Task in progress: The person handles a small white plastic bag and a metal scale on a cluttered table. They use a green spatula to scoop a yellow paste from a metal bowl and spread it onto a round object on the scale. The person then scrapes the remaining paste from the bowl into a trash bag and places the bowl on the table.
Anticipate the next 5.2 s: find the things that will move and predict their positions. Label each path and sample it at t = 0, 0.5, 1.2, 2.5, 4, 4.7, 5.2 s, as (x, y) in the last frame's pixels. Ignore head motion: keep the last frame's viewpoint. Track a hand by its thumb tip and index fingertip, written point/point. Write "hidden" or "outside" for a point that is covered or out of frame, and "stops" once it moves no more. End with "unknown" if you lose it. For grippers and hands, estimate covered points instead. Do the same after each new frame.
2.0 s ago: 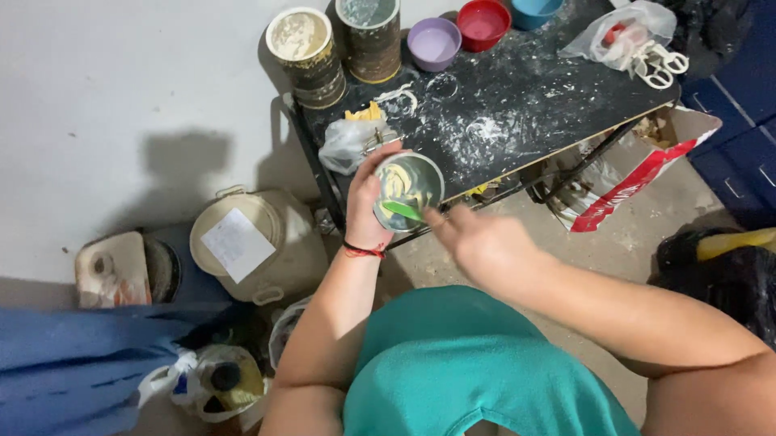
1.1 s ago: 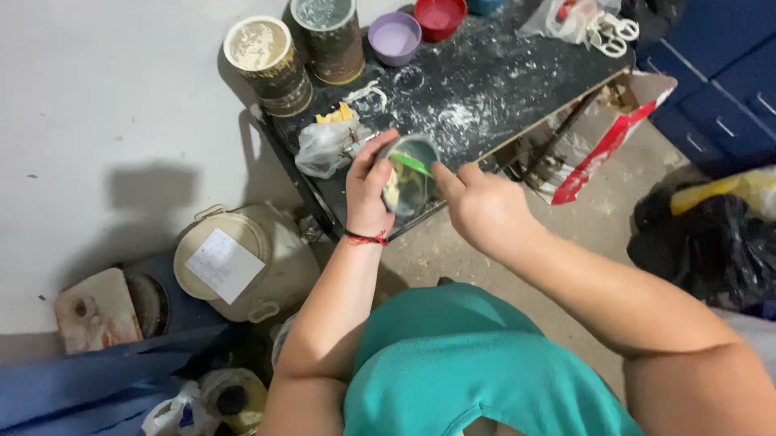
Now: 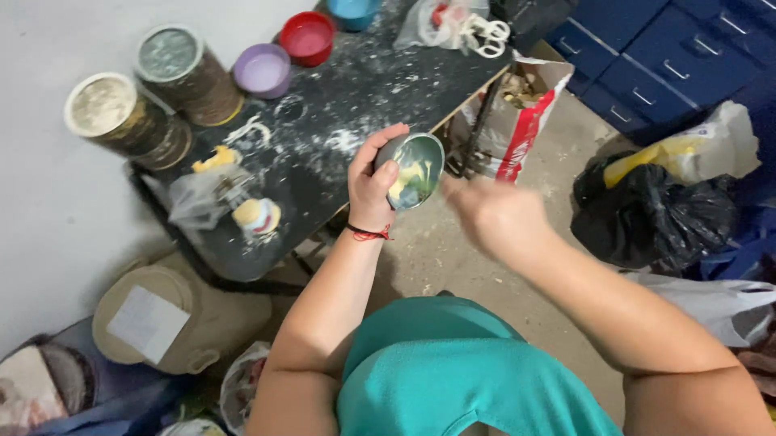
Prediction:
gray mixing bowl: (410, 171) (516, 147) (511, 103) (516, 5) outside outside (579, 11)
green spatula: (434, 185) (502, 189) (596, 116) outside outside (597, 8) outside
left hand: (399, 165)/(402, 132) (485, 149)/(502, 118) (499, 71)/(501, 72) outside outside outside outside
right hand: (460, 200)/(450, 186) (497, 207)/(492, 196) (609, 135)/(593, 122) (605, 5)/outside (621, 7)/outside (591, 39)/(589, 37) outside

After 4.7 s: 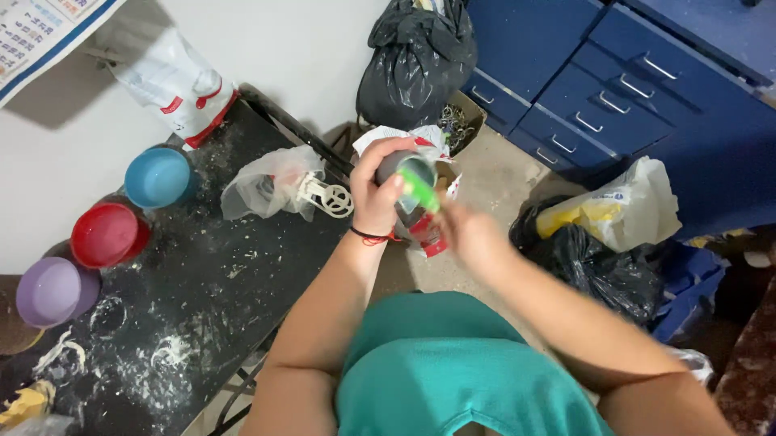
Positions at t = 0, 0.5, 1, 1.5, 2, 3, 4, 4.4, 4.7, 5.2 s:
gray mixing bowl: (406, 182) (413, 189) (413, 194) (398, 180) (360, 167) (202, 353) (153, 362) stops
green spatula: (426, 197) (446, 174) (441, 177) (437, 171) (441, 182) (229, 299) (247, 281) stops
red plastic bowl: (109, 235) (109, 235) (109, 235) (109, 235) (109, 235) (109, 235) (118, 236) (128, 301) (134, 326) (144, 320)
left hand: (405, 179)/(410, 143) (388, 154)/(404, 146) (394, 156)/(414, 155) (409, 164)/(402, 139) (347, 176)/(344, 136) (209, 381)/(188, 364) outside/(160, 431) outside/(179, 414) outside/(179, 414) outside/(187, 417)
right hand: (431, 222)/(433, 210) (461, 191)/(455, 166) (454, 180)/(446, 173) (467, 189)/(453, 165) (459, 205)/(444, 198) (240, 308)/(237, 310) (155, 252)/(153, 242) (174, 314)/(168, 297) (178, 335)/(172, 318) (185, 329)/(178, 315)

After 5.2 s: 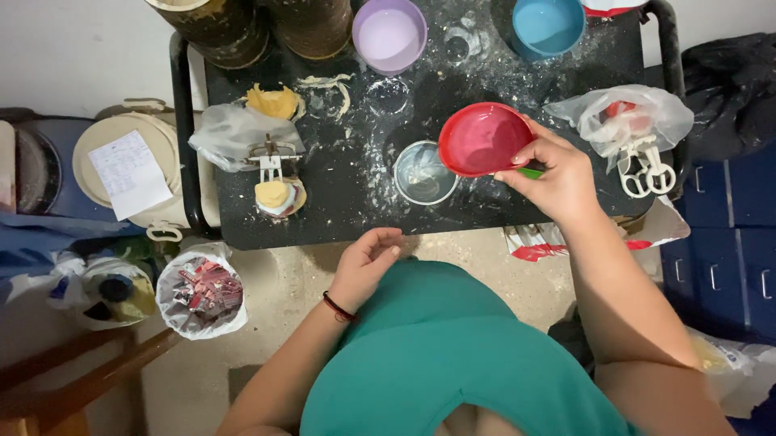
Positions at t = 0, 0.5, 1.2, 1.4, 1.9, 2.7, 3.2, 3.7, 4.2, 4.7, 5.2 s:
red plastic bowl: (486, 139) (483, 112) (464, 42) (464, 42) (464, 42) hidden hidden hidden hidden hidden hidden
left hand: (398, 250)/(400, 233) (392, 251)/(394, 234) (346, 297)/(349, 282) (335, 296)/(336, 276) (207, 311)/(217, 294) (176, 329)/(196, 316) (183, 336)/(199, 322) (171, 334)/(191, 320) (176, 331)/(189, 315) (166, 332)/(180, 316) (177, 331)/(191, 315)
right hand: (497, 175)/(512, 161) (495, 149)/(510, 139) (471, 92)/(486, 54) (413, 203)/(424, 161) (370, 196)/(409, 154) (261, 226)/(296, 197) (284, 235)/(296, 214) (383, 170)/(423, 138) (226, 241)/(227, 199) (229, 246)/(222, 195) (255, 254)/(234, 209)

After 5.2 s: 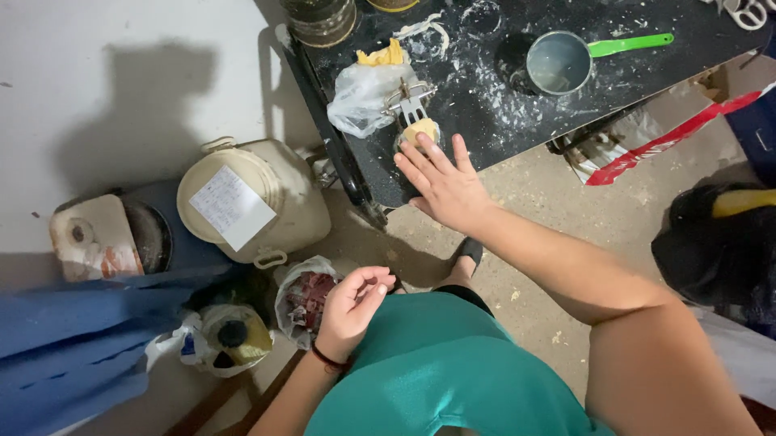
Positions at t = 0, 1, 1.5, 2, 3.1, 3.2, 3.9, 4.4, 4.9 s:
right hand: (414, 204)/(397, 155) (428, 199)/(420, 158) (551, 105)/(577, 48) (568, 95)/(561, 73) (393, 199)/(385, 146) (391, 196)/(385, 140) (419, 204)/(403, 158) (428, 200)/(421, 156) (423, 201)/(432, 149)

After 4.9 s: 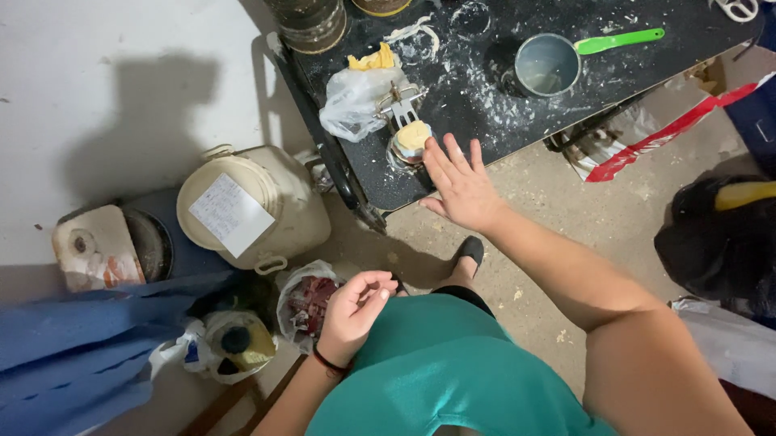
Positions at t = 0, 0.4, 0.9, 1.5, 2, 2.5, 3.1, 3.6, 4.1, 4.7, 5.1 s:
right hand: (419, 204)/(426, 152) (540, 104)/(602, 50) (556, 97)/(565, 57) (507, 104)/(539, 38) (418, 192)/(452, 141) (416, 180)/(451, 131) (518, 113)/(572, 67) (549, 104)/(546, 70) (450, 152)/(435, 149) (407, 199)/(408, 157) (413, 189)/(426, 140)

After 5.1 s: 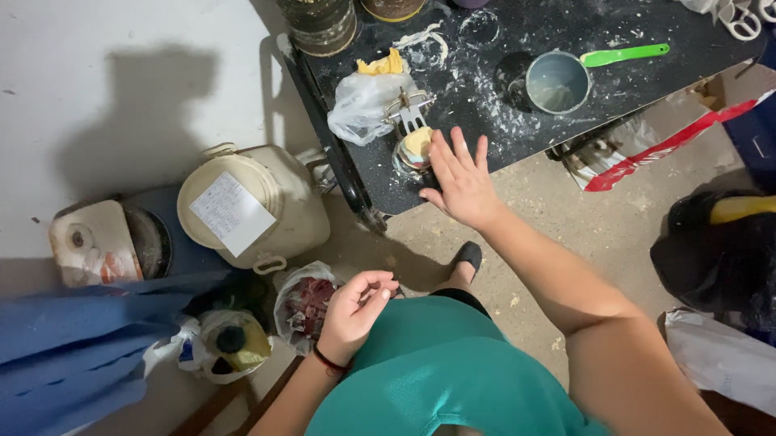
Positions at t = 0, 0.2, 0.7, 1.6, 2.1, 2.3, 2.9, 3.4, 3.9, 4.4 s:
right hand: (418, 193)/(433, 145) (426, 179)/(447, 121) (560, 115)/(615, 61) (496, 150)/(510, 113) (418, 185)/(433, 135) (427, 172)/(451, 119) (436, 161)/(466, 109) (555, 128)/(583, 75) (578, 121)/(591, 77) (452, 159)/(459, 96)

